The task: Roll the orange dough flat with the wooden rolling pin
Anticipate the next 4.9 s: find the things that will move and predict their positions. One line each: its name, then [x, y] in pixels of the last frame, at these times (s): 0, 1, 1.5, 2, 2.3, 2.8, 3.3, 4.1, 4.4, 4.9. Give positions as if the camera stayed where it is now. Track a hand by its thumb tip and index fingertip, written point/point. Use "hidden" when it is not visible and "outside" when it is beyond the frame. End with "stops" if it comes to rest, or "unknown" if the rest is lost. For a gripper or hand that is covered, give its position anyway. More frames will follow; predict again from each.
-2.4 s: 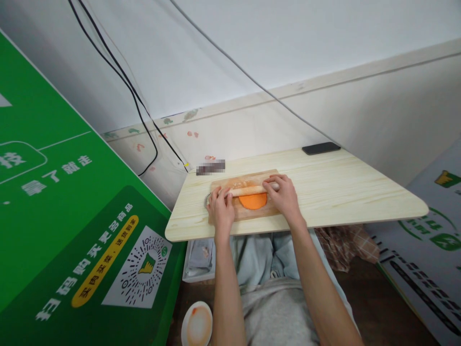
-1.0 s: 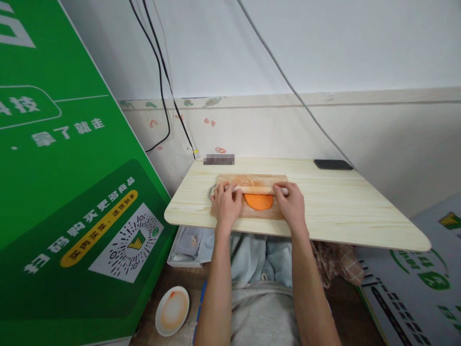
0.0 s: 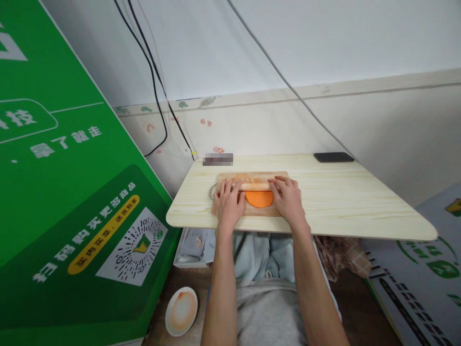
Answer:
wooden rolling pin: [256, 186] [256, 186] [257, 190] [256, 186] [257, 188] [256, 188] [259, 194] [259, 190] [258, 190] [259, 196]
left hand: [241, 192]/[243, 181] [241, 191]/[243, 181] [246, 191]/[243, 184] [239, 192]/[241, 177] [244, 189]/[243, 185] [240, 189]/[241, 181] [238, 186]/[240, 192] [241, 188]/[240, 188] [242, 188]/[238, 183] [238, 186]/[238, 187]

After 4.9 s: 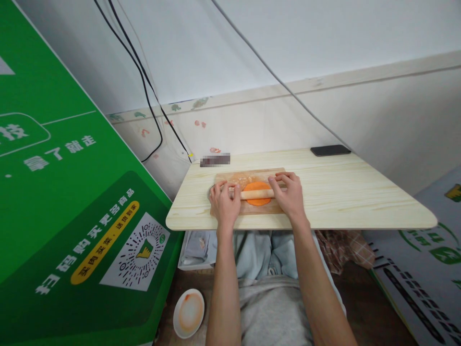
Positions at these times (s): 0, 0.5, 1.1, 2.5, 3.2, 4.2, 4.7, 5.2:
wooden rolling pin: [257, 194] [258, 191] [256, 185] [256, 188] [256, 187] [255, 187] stops

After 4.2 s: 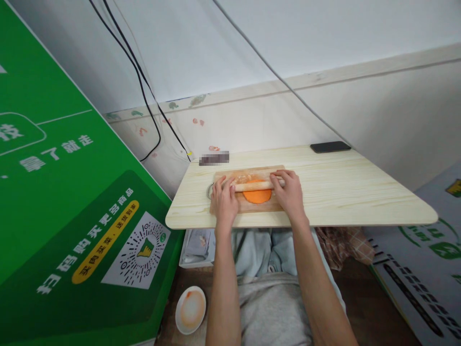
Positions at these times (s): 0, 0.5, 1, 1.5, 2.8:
left hand: [231, 186]/[234, 179] [237, 186]/[238, 186] [237, 187]/[240, 186] [235, 187]/[236, 183] [245, 192]/[244, 185]

